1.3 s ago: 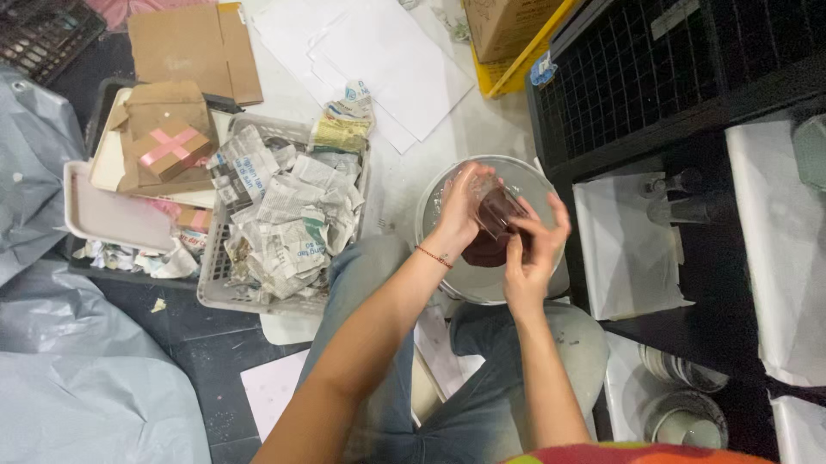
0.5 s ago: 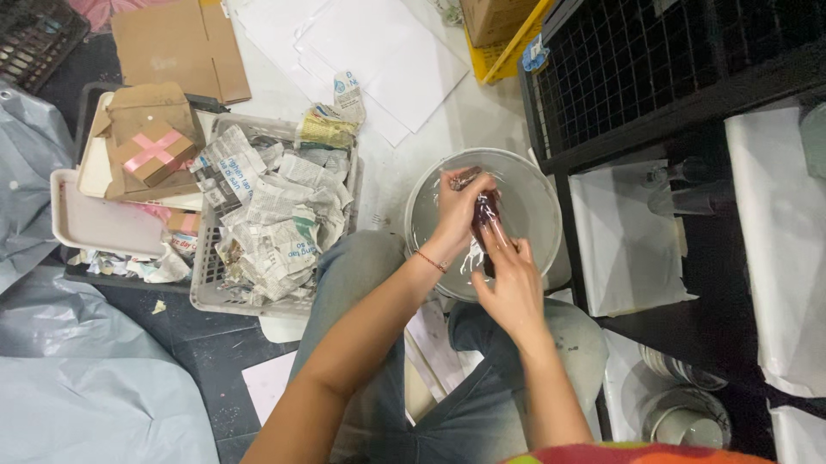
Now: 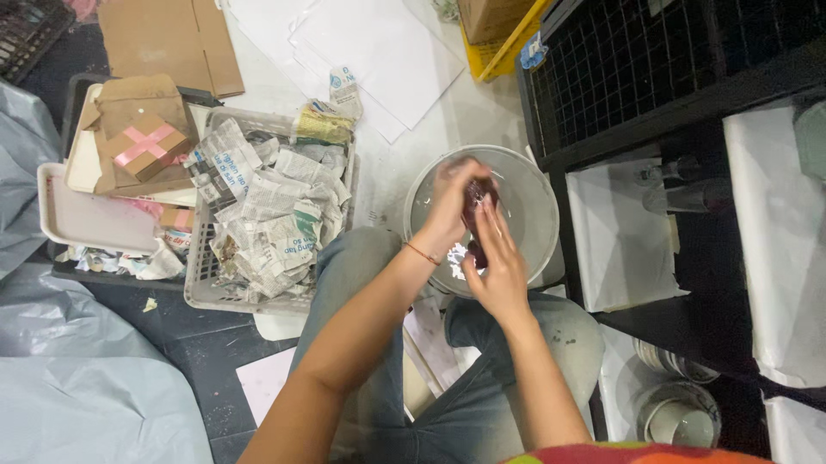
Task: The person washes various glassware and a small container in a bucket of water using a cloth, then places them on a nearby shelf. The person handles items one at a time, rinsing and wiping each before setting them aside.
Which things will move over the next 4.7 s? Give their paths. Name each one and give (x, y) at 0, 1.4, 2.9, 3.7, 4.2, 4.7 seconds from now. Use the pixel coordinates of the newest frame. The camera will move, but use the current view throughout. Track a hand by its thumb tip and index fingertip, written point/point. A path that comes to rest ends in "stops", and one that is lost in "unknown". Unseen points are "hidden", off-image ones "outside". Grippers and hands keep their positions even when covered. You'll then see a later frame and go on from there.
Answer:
clear drinking glass: (475, 200) (475, 192) (489, 220) (481, 206) (489, 226) (491, 230)
maroon cloth: (478, 219) (479, 217) (564, 216) (508, 226) (506, 242) (501, 252)
left hand: (476, 166)/(481, 172) (498, 174)/(493, 178) (484, 188)/(528, 180) (489, 178)/(522, 172) (501, 191)/(510, 192) (489, 179)/(502, 183)
right hand: (470, 255)/(482, 206) (479, 239)/(480, 199) (580, 226)/(570, 199) (480, 258)/(535, 211) (515, 242)/(512, 200) (508, 239)/(514, 209)

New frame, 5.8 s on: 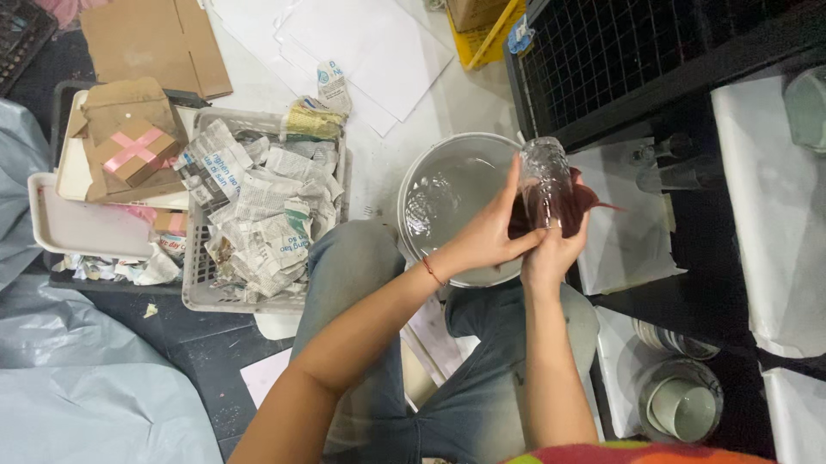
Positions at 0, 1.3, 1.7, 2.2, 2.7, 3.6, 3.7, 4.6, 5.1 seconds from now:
clear drinking glass: (547, 183) (503, 150) (533, 180) (532, 234) (513, 190) (494, 214) (490, 207) (480, 195) (483, 183)
maroon cloth: (568, 206) (520, 236) (569, 213) (577, 205) (517, 219) (492, 242) (496, 236) (480, 222) (532, 254)
left hand: (544, 234)/(511, 152) (500, 175)/(533, 161) (520, 192)/(542, 181) (517, 226)/(535, 216) (493, 209)/(492, 173) (519, 194)/(510, 183) (513, 192)/(497, 174) (459, 148)/(499, 150) (457, 149)/(495, 154)
right hand: (552, 202)/(574, 176) (559, 212)/(531, 184) (615, 211)/(586, 179) (583, 202)/(568, 186) (529, 209)/(528, 183) (508, 223)/(503, 199) (491, 235)/(508, 193) (474, 231)/(476, 211) (527, 262)/(551, 251)

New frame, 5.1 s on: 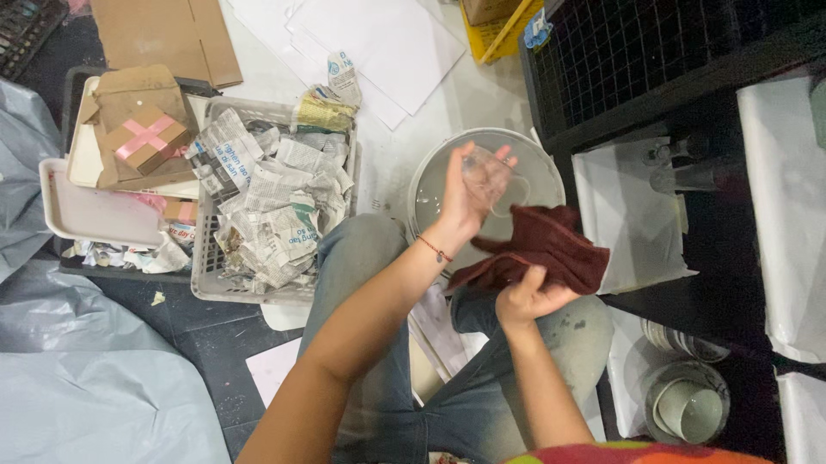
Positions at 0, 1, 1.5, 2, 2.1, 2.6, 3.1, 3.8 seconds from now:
clear drinking glass: (493, 179) (499, 197) (495, 196) (502, 187) (504, 186) (488, 181) (477, 195) (468, 170)
maroon cloth: (542, 251) (507, 210) (502, 210) (507, 208) (504, 217) (495, 200) (483, 204) (554, 209)
left hand: (467, 144)/(506, 149) (493, 157)/(500, 156) (483, 156)/(498, 163) (519, 186)/(511, 165) (519, 181)/(514, 164) (477, 146)/(484, 148) (480, 166)/(485, 168) (458, 137)/(466, 143)
right hand: (537, 260)/(562, 249) (508, 215)/(561, 204) (505, 222)/(533, 178) (514, 190)/(528, 183) (514, 191)/(520, 183) (483, 243)/(512, 200) (483, 220)/(491, 181) (615, 224)/(587, 194)

